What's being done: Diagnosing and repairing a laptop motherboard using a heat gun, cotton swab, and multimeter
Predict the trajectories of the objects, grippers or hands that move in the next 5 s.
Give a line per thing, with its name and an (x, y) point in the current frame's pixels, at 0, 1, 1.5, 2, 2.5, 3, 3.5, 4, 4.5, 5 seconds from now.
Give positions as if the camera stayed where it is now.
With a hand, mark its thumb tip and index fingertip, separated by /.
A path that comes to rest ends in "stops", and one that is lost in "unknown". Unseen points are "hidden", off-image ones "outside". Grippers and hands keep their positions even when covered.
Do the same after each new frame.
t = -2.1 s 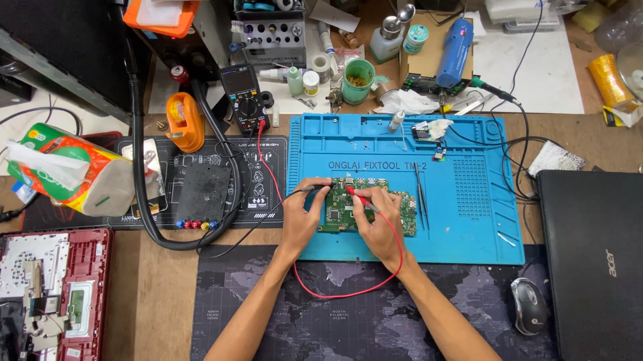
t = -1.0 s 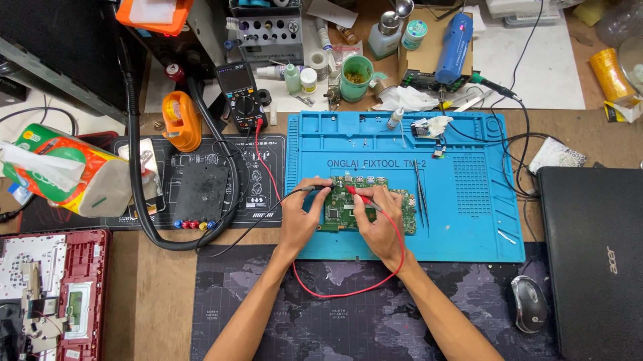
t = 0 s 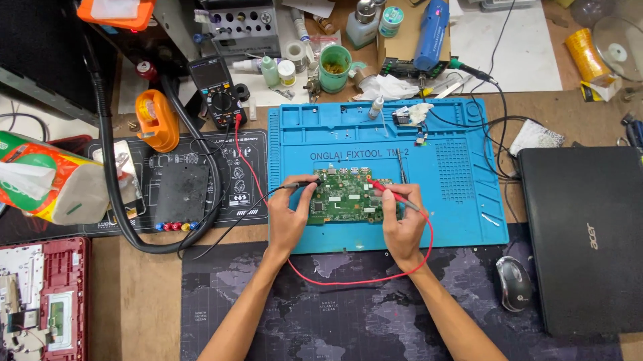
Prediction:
red multimeter probe: (392, 195) (414, 223) (412, 222) (410, 223) (410, 223) (410, 221) (433, 175) (427, 167) (414, 171) (373, 201)
black multimeter probe: (300, 183) (365, 215) (364, 217) (362, 219) (362, 219) (362, 218) (361, 214) (301, 196) (316, 197) (320, 205)
black tweezers: (404, 173) (404, 173) (404, 173) (404, 173) (404, 173) (404, 173) (404, 173) (405, 173) (419, 156) (429, 174)
left hand: (312, 184)/(318, 178) (374, 214)/(380, 207) (374, 215)/(380, 208) (374, 216)/(379, 210) (374, 215)/(380, 210) (374, 216)/(379, 210) (367, 211)/(374, 205) (311, 192)/(316, 186) (327, 197)/(330, 189) (331, 203)/(334, 196)
right hand: (387, 190)/(383, 190) (407, 218)/(406, 219) (404, 219)/(403, 219) (405, 219)/(403, 220) (405, 218)/(403, 221) (406, 218)/(403, 221) (405, 189)/(410, 186) (407, 185)/(414, 181) (405, 174)/(400, 170) (363, 201)/(360, 197)

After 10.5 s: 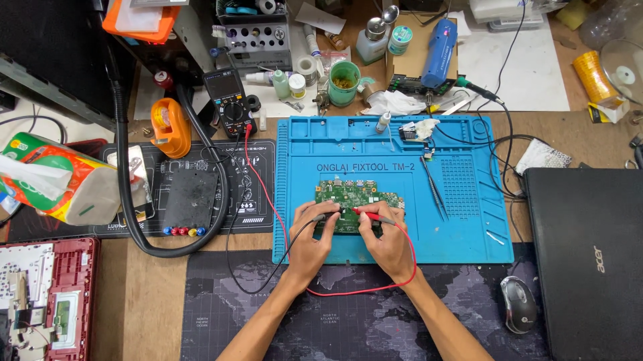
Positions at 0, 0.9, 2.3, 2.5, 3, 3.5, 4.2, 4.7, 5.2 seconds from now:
red multimeter probe: (374, 216) (373, 216) (366, 224) (363, 223) stops
black multimeter probe: (325, 216) (327, 216) (306, 230) (306, 230) (304, 230) (306, 229) (307, 231) (308, 231) (303, 229)
left hand: (336, 213)/(340, 207) (336, 213)/(341, 208) (316, 227)/(322, 223) (316, 228)/(322, 224) (314, 226)/(320, 222) (315, 226)/(321, 222) (319, 230)/(323, 226) (319, 230)/(323, 225) (314, 229)/(318, 221)
right hand: (364, 217)/(359, 215) (362, 214)/(357, 213) (357, 225)/(355, 223) (352, 226)/(351, 221) (349, 224)/(347, 221) (349, 222)/(345, 218) (348, 225)/(347, 227) stops

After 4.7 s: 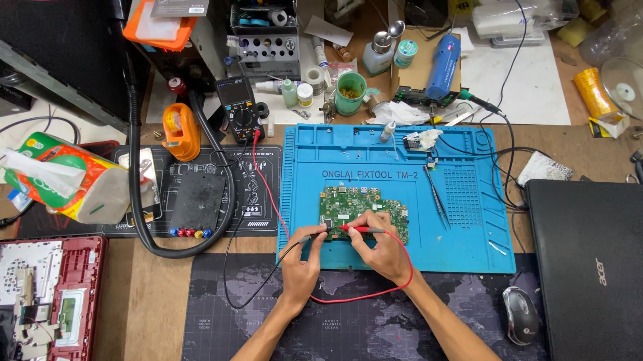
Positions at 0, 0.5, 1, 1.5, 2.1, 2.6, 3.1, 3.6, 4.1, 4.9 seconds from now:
green laptop motherboard: (362, 212) (362, 212) (362, 216) (361, 216) (361, 216) (346, 185) (349, 194) (342, 208) stops
red multimeter probe: (363, 230) (363, 233) (319, 223) (322, 210) (310, 224) (378, 166) (431, 197) (411, 222) (405, 203) (398, 197)
black multimeter probe: (311, 236) (307, 234) (265, 230) (265, 229) (265, 229) (265, 229) (263, 230) (277, 231) (333, 211) (349, 202)
left hand: (322, 236)/(326, 230) (317, 235)/(321, 226) (267, 229)/(272, 222) (268, 227)/(273, 223) (267, 226)/(272, 223) (268, 226)/(273, 223) (266, 227)/(269, 224) (284, 228)/(288, 220) (339, 207)/(350, 199) (358, 199)/(361, 194)
right hand: (350, 231)/(351, 233) (349, 233)/(347, 234) (316, 249)/(320, 239) (321, 242)/(323, 230) (315, 239)/(317, 242) (358, 180)/(364, 193) (407, 191)/(428, 201) (389, 224)/(404, 232) (396, 198)/(394, 187) (387, 194)/(384, 193)

